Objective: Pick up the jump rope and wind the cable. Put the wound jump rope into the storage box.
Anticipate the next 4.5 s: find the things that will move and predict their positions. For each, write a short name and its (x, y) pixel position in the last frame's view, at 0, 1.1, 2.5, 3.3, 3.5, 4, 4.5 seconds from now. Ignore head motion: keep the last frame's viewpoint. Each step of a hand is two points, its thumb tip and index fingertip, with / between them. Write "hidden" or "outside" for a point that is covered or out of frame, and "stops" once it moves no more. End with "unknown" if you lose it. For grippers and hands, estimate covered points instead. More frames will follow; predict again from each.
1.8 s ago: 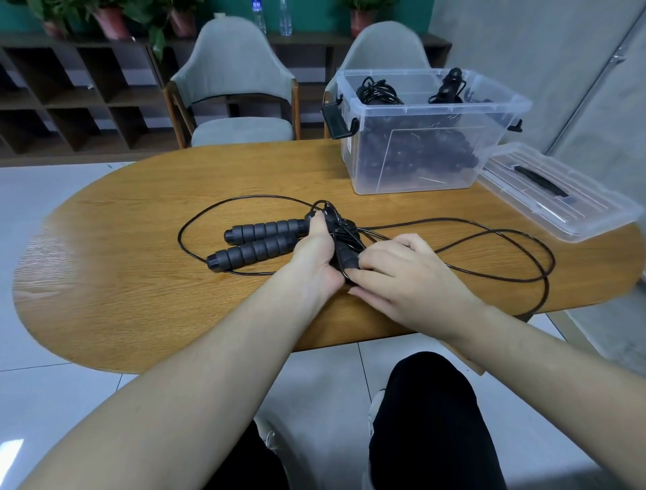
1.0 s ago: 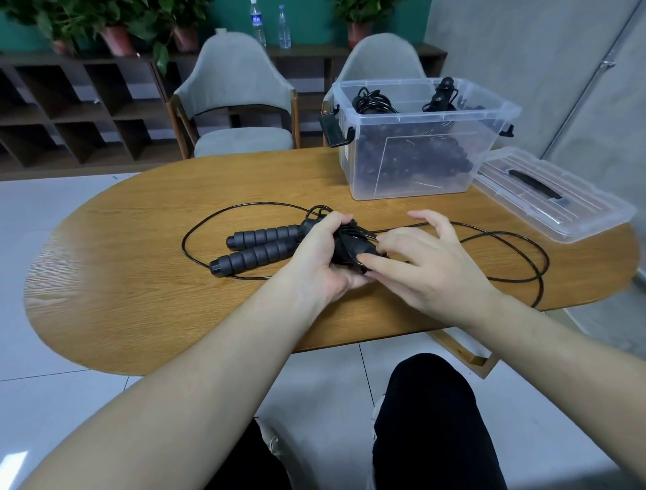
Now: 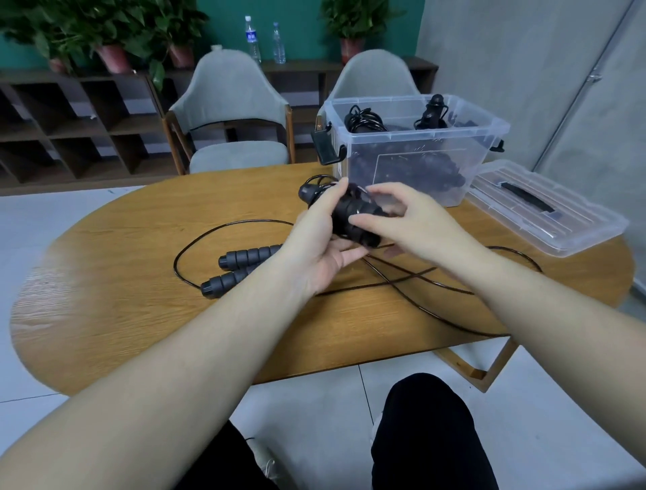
black jump rope with foam handles: (345, 210) (396, 117) (409, 117) stops
black jump rope with foam handles: (240, 271) (240, 271) (265, 264) (263, 244) (267, 234) (288, 233) (302, 232)
left hand: (353, 184)/(351, 198) (336, 152)/(339, 156) (257, 282)/(268, 256) (265, 256)/(259, 214) (269, 250)/(260, 214) (280, 263)/(283, 226) (322, 235)/(309, 236)
right hand: (353, 217)/(360, 189) (399, 111)/(410, 117) (308, 253)/(304, 239) (311, 233)/(311, 231) (320, 204)/(326, 220) (351, 181)/(355, 205) (369, 177)/(347, 201)

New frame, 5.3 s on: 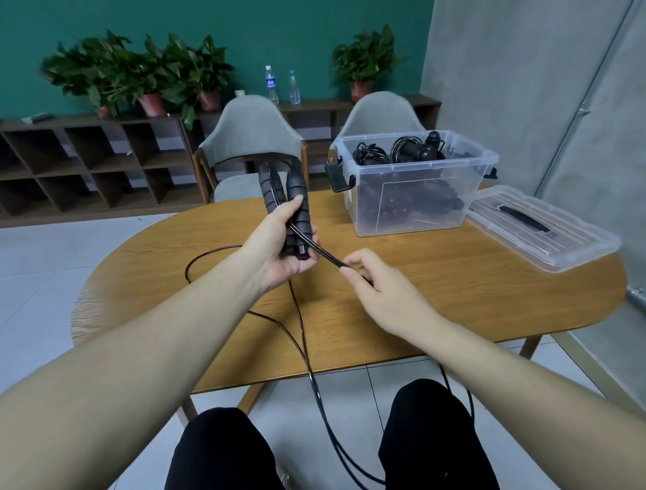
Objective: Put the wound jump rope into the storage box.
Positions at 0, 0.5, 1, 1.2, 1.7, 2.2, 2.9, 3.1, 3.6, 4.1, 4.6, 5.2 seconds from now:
black jump rope with foam handles: (289, 210) (341, 247) (329, 303) (321, 275) (322, 255) (351, 314) (309, 251) (317, 247) (345, 317) (318, 270) (308, 257) (322, 276)
left hand: (310, 200)/(315, 221) (343, 281)/(356, 276) (309, 316)/(315, 306) (311, 290)/(310, 286) (321, 298)/(336, 285) (332, 347)/(333, 306) (326, 265)/(318, 259) (328, 268)/(336, 260) (348, 340)/(344, 320) (318, 285)/(321, 248) (321, 261)/(309, 240) (327, 255)/(330, 258)
right hand: (341, 268)/(337, 269) (369, 287)/(393, 295) (373, 250)/(410, 259) (351, 233)/(371, 258) (353, 299)/(370, 315) (358, 300)/(390, 296) (352, 268)/(357, 295) (353, 280)/(359, 308) (361, 305)/(383, 300) (341, 249)/(357, 264) (355, 281)/(358, 293) (351, 300)/(369, 312)

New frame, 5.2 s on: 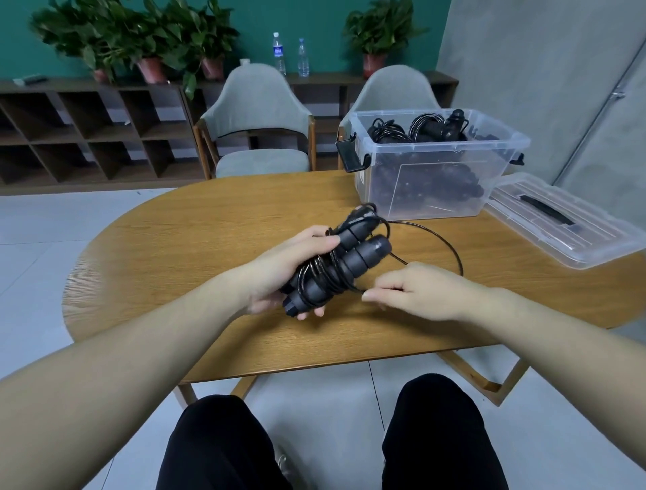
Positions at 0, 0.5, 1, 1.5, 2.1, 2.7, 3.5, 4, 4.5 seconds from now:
black jump rope with foam handles: (335, 265) (327, 295) (314, 248) (331, 245) (364, 292) (336, 249) (350, 270) (352, 276) (331, 247)
left hand: (343, 242)/(345, 245) (330, 303)/(330, 283) (325, 230)/(322, 215) (323, 232)/(353, 254) (373, 309)/(364, 285) (360, 245)/(345, 225) (356, 248)/(362, 246) (364, 256)/(360, 248) (346, 234)/(327, 219)
right hand: (366, 292)/(383, 305) (363, 265)/(396, 258) (354, 252)/(343, 259) (379, 281)/(387, 293) (381, 260)/(413, 260) (358, 244)/(377, 256) (381, 270)/(399, 278) (385, 284)/(396, 281) (410, 237)/(417, 236)

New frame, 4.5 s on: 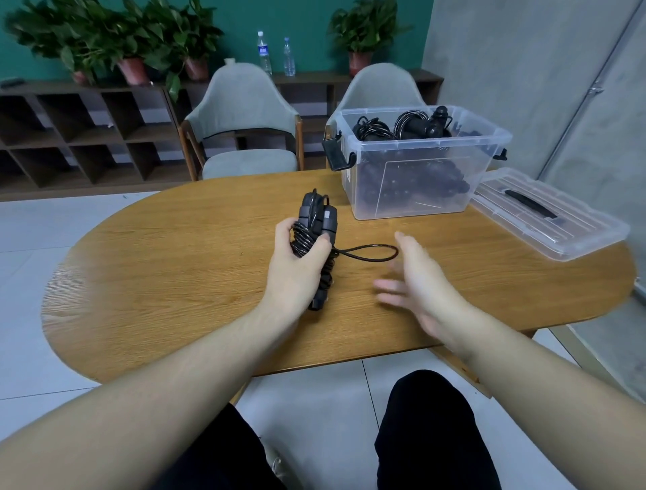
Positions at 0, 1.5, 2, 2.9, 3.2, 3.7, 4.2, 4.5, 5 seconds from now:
black jump rope with foam handles: (316, 247) (360, 288) (362, 288) (354, 287) (358, 289) (347, 306) (366, 331) (363, 323) (352, 308)
left hand: (331, 233)/(311, 218) (361, 264)/(361, 250) (364, 271)/(365, 242) (358, 271)/(378, 231) (355, 277)/(380, 246) (368, 294)/(401, 276) (409, 324)/(428, 315) (396, 336)/(414, 312) (377, 312)/(361, 257)
right hand: (395, 234)/(403, 234) (366, 255)/(378, 253) (369, 253)/(391, 255) (371, 255)/(387, 254) (372, 253)/(399, 240) (381, 270)/(373, 267) (370, 245)/(360, 247) (353, 235)/(346, 235) (374, 204)/(365, 198)

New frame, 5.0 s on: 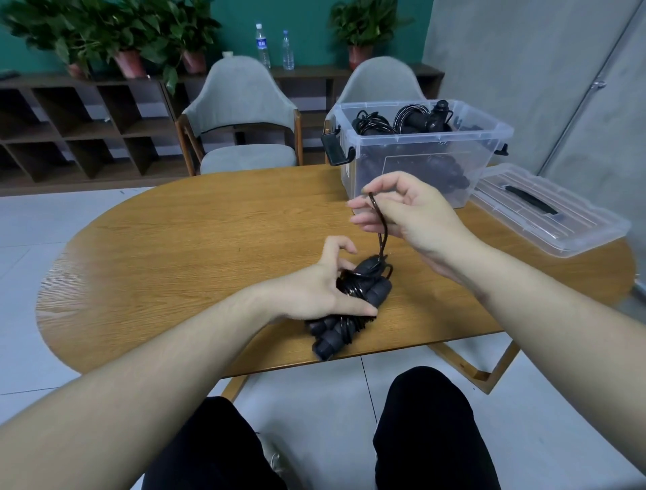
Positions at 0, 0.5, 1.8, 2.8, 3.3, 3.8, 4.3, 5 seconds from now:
black jump rope with foam handles: (350, 305) (317, 270) (321, 251) (344, 204) (376, 119) (400, 113) (395, 125) (380, 164)
clear plastic storage box: (416, 157) (416, 157) (416, 157) (416, 157) (416, 157) (416, 157) (414, 162) (388, 201)
left hand: (376, 309)/(360, 253) (342, 262)/(319, 243) (321, 219)/(315, 231) (348, 187)/(358, 191) (396, 89)/(387, 99) (426, 93)/(394, 90) (416, 96)/(394, 94) (400, 136)/(411, 142)
right hand: (373, 199)/(365, 193) (316, 293)/(328, 230) (347, 268)/(350, 257) (395, 234)/(392, 228) (425, 146)/(417, 144) (446, 118)/(438, 116) (411, 146)/(423, 147) (382, 188)/(389, 181)

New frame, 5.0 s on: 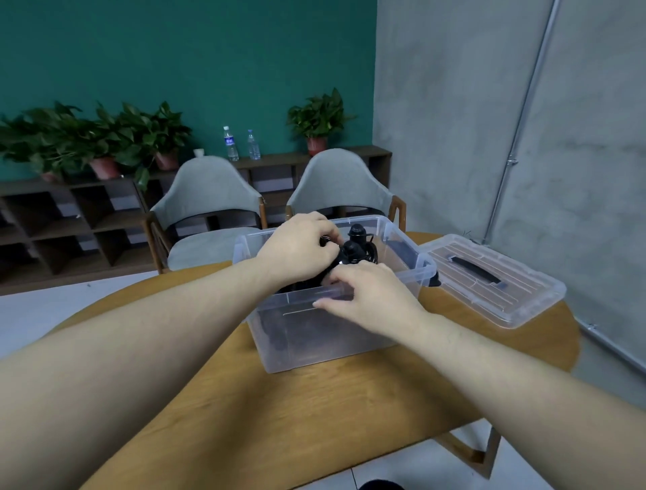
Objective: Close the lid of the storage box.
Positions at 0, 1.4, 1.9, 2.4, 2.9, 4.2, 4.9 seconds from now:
black jump rope with foam handles: (321, 263) (293, 257) (293, 257) (293, 257) (293, 257) hidden hidden
clear plastic lid with black handle: (482, 276) (482, 283) (543, 322) (525, 324) (503, 247) (326, 236) (330, 243)
left hand: (329, 244)/(341, 247) (486, 289)/(460, 287) (509, 313)/(507, 317) (530, 328)/(524, 334) (543, 277)/(526, 263) (237, 228)/(239, 208) (245, 238)/(248, 246)
right hand: (314, 297)/(323, 287) (513, 329)/(522, 328) (531, 390)/(555, 381) (573, 416)/(576, 386) (617, 309)/(616, 300) (403, 220)/(398, 204) (406, 217)/(401, 214)

